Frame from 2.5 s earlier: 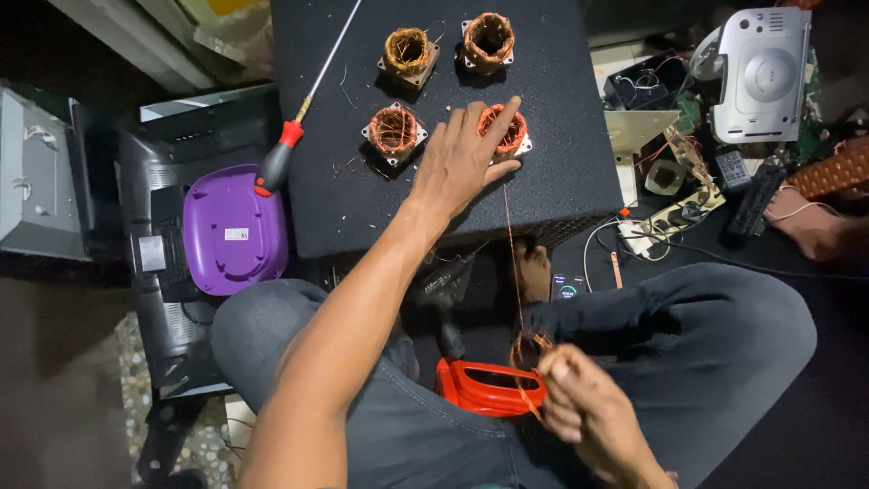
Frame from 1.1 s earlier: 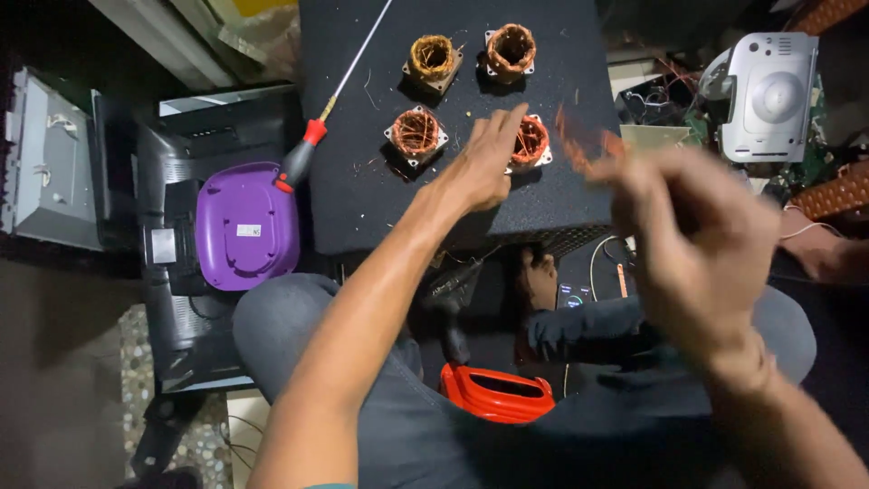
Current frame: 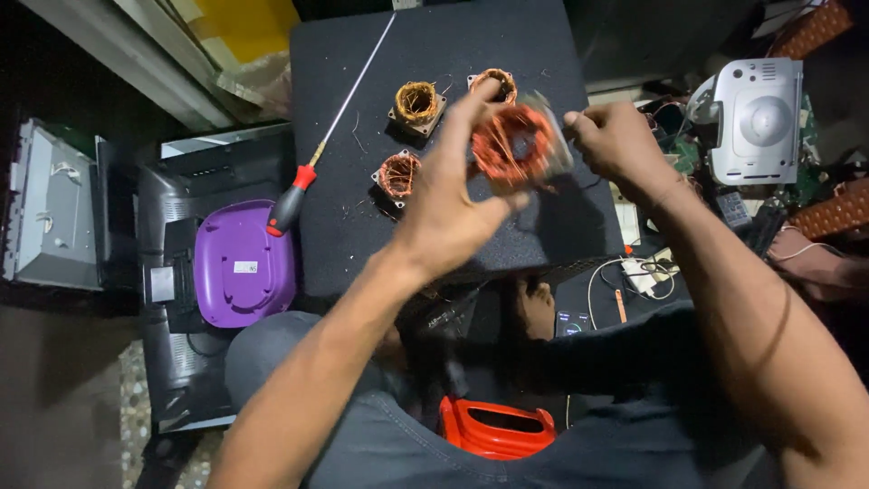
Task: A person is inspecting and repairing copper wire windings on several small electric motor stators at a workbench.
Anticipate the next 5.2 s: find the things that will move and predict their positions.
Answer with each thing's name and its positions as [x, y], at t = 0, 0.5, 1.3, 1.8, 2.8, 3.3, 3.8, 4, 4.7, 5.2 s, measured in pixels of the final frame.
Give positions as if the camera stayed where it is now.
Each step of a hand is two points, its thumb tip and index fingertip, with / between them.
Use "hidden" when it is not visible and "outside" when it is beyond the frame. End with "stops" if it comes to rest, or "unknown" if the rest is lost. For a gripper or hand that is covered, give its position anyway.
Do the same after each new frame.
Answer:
reddish copper-wound motor stator: [519, 143] [453, 128] [493, 178] [516, 195] stops
loose bundle of copper wire: [577, 152] [554, 194] [534, 222] [551, 236] [560, 205] [550, 200] [545, 233] [552, 238] [522, 302] [509, 119]
left hand: [522, 200]/[493, 84] [477, 163]/[439, 107] [507, 213]/[480, 167] [493, 237]/[511, 170] [524, 198]/[536, 181] [524, 200]/[533, 181] [516, 224]/[527, 172] [515, 229]/[527, 168] [511, 228]/[513, 158] [508, 230]/[510, 156]
right hand: [568, 114]/[570, 146] [571, 144]/[562, 180] [523, 205]/[526, 233] [538, 173]/[537, 201] [602, 117]/[606, 141] [539, 214]/[556, 208] [578, 225]/[542, 247] [582, 225]/[552, 256] [521, 326]/[515, 320] [529, 74]/[522, 93]

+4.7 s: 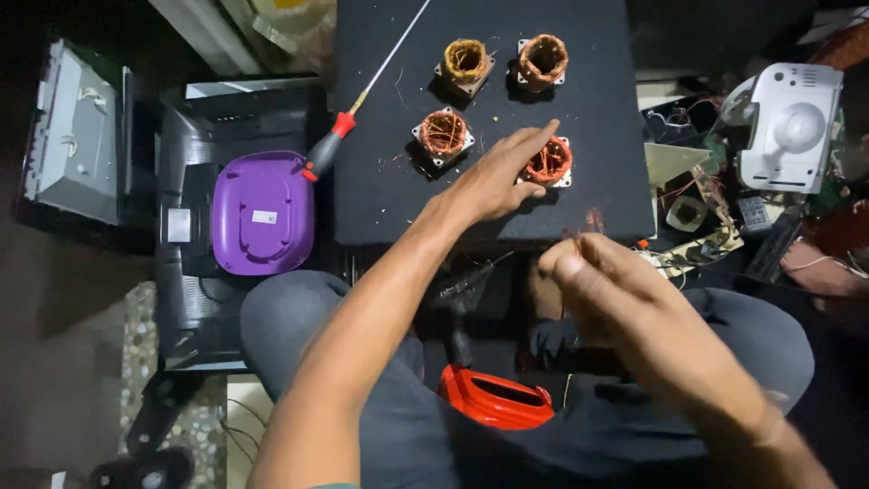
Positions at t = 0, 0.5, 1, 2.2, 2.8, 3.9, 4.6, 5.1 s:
reddish copper-wound motor stator: [547, 160] [543, 165] [540, 164] [554, 179] [548, 70] [548, 53] [503, 39] [487, 56]
loose bundle of copper wire: [587, 228] [570, 67] [562, 67] [579, 99] [581, 123] [562, 111] [521, 127] [550, 109]
left hand: [542, 195]/[552, 124] [537, 197]/[548, 122] [535, 195]/[534, 112] [536, 210]/[559, 151] [561, 104]/[530, 54] [547, 78]/[545, 60] [505, 48]/[514, 57] [500, 59]/[485, 78]
right hand: [565, 268]/[556, 265] [592, 28]/[580, 48] [574, 56]/[583, 62] [563, 105]/[574, 84] [581, 185]/[564, 180] [492, 168]/[510, 120] [501, 152]/[517, 168] [555, 120]/[561, 150]

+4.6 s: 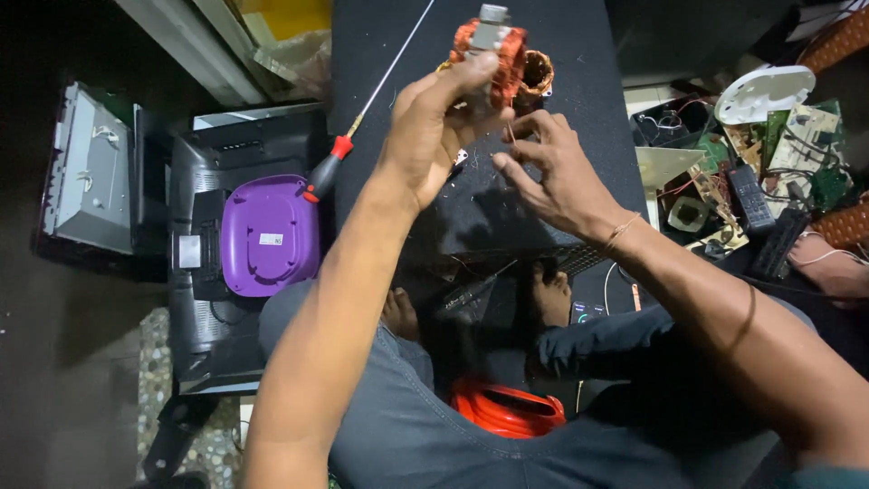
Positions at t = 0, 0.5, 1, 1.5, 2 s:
reddish copper-wound motor stator: [489, 57] [476, 73] [528, 135] [530, 143] [532, 141]
loose bundle of copper wire: [513, 139] [540, 120] [556, 176] [590, 183] [604, 202]
left hand: [491, 66]/[501, 73] [489, 75]/[476, 93] [541, 147]/[511, 126] [542, 173]/[527, 114] [546, 166]/[529, 110]
right hand: [496, 162]/[512, 177] [546, 129]/[554, 159] [559, 158]/[563, 187] [578, 192]/[581, 194] [598, 204]/[602, 193]

